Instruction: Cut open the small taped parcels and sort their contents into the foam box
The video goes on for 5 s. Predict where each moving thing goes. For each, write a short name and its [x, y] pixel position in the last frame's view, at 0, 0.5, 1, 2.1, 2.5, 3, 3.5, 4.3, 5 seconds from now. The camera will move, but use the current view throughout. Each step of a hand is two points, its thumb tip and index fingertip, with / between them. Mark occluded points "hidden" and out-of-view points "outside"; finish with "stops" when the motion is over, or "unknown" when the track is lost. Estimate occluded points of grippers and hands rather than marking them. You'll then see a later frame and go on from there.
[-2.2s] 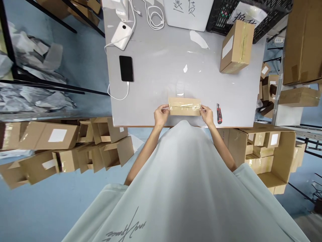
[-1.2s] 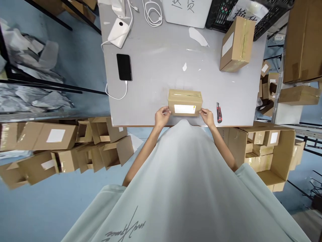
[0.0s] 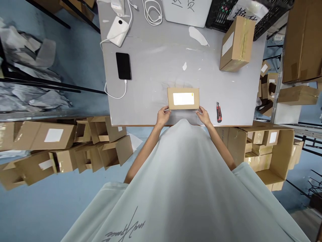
small flat taped cardboard parcel: [183, 99] [183, 104] [181, 101] [195, 102] [185, 102] [186, 95] [186, 102] [186, 102] [186, 99]
left hand: [170, 111]/[170, 106] [167, 107]/[166, 101] [169, 103]/[166, 98] [183, 103]/[182, 101] [175, 104]/[173, 101] [174, 108]/[174, 103] [175, 114]/[176, 110] [173, 96]/[175, 95] [175, 107]/[175, 102]
right hand: [194, 110]/[195, 106] [198, 106]/[199, 100] [192, 107]/[194, 99] [205, 102]/[200, 104] [195, 103]/[192, 101] [195, 108]/[194, 104] [191, 115]/[192, 112] [198, 100]/[197, 97] [196, 108]/[197, 106]

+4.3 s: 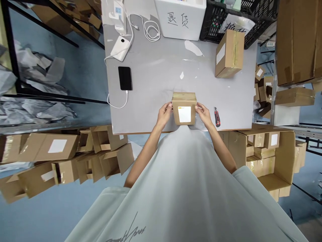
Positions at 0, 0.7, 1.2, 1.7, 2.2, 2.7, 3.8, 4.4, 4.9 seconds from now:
small flat taped cardboard parcel: [184, 108] [184, 106] [183, 107] [182, 116] [183, 109] [180, 112] [175, 112] [175, 112] [180, 111]
larger taped cardboard parcel with white label: [229, 54] [229, 54] [229, 54] [229, 54] [229, 54] [229, 54] [226, 55] [238, 51] [239, 42]
left hand: [171, 104]/[173, 103] [173, 114]/[174, 109] [172, 116]/[172, 110] [170, 129]/[170, 121] [168, 115]/[169, 110] [168, 111]/[164, 105] [183, 108]/[180, 100] [183, 109]/[180, 100] [176, 106]/[171, 101]
right hand: [195, 106]/[195, 103] [193, 114]/[195, 112] [193, 115]/[194, 114] [193, 108]/[192, 106] [193, 106]/[198, 100] [200, 110]/[200, 109] [221, 74]/[230, 59] [232, 60]/[230, 56] unknown

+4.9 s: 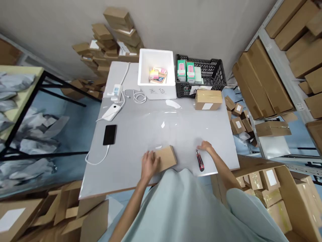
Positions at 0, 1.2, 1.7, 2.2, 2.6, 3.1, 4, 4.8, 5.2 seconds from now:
small flat taped cardboard parcel: [162, 160] [163, 159] [165, 164] [165, 165] [164, 165] [164, 165] [165, 163] [168, 165] [169, 165]
red and black utility knife: [200, 161] [181, 164] [181, 162] [157, 170] [153, 170] [149, 171] [161, 168] [189, 167] [194, 165]
left hand: [157, 157]/[153, 151] [148, 163]/[148, 156] [153, 172]/[151, 159] [152, 172]/[155, 161] [153, 172]/[156, 160] stops

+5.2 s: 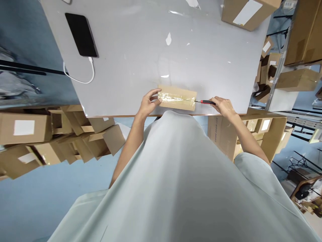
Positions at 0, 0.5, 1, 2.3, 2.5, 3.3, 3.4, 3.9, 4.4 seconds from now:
small flat taped cardboard parcel: [177, 98] [178, 99] [167, 97] [178, 96] stops
red and black utility knife: [207, 102] [208, 103] [194, 99] [195, 95] [180, 107] [173, 110] [175, 109] [173, 109] [171, 109]
left hand: [162, 100]/[161, 90] [161, 100]/[161, 90] [147, 97]/[145, 88] [164, 91]/[165, 86] [165, 92]/[166, 86] [165, 93]/[166, 87] [165, 93]/[166, 87] [166, 92]/[166, 87] [163, 91]/[165, 87]
right hand: [212, 104]/[209, 102] [212, 106]/[211, 106] [189, 99]/[195, 101] [192, 103]/[195, 99] [180, 113]/[182, 103] [175, 118]/[176, 107] [176, 118]/[177, 105] [175, 117]/[175, 105] [174, 119]/[174, 106]

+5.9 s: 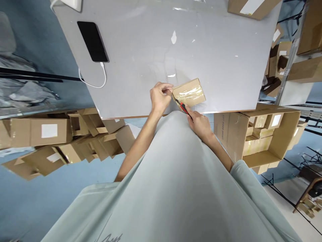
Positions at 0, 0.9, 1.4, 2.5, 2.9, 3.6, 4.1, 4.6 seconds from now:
small flat taped cardboard parcel: [189, 94] [190, 92] [189, 92] [188, 94] [188, 93] [187, 94] [177, 98] [182, 95]
red and black utility knife: [183, 108] [209, 101] [206, 97] [206, 102] [207, 105] [204, 95] [207, 91] [205, 88]
left hand: [172, 90]/[173, 87] [200, 101]/[200, 94] [197, 100]/[198, 92] [196, 100]/[197, 94] [195, 100]/[197, 94] [193, 100]/[195, 95] [170, 106]/[162, 94] [162, 101]/[162, 92]
right hand: [189, 116]/[185, 105] [210, 110]/[211, 97] [207, 105]/[208, 94] [210, 115]/[207, 100] [211, 117]/[209, 105] [207, 105]/[206, 93] [203, 95]/[204, 100] [199, 92]/[201, 96]

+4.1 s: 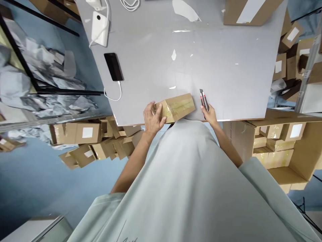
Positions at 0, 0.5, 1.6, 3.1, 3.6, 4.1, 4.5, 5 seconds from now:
small flat taped cardboard parcel: [175, 108] [178, 106] [186, 105] [187, 105] [183, 105] [176, 105] [187, 106] [191, 101]
red and black utility knife: [204, 101] [201, 98] [182, 108] [197, 106] [226, 102] [198, 101] stops
left hand: [167, 116]/[161, 104] [160, 112]/[161, 103] [174, 110]/[175, 100] [173, 109]/[173, 100] [169, 108]/[168, 99] [170, 110]/[163, 94] [181, 110]/[179, 94] [183, 104]/[180, 91]
right hand: [200, 104]/[203, 109] [195, 102]/[199, 106] [180, 110]/[185, 108] [204, 108]/[203, 107] [226, 106]/[230, 105] [192, 106]/[194, 106] [199, 106]/[201, 104] [195, 106]/[202, 100]

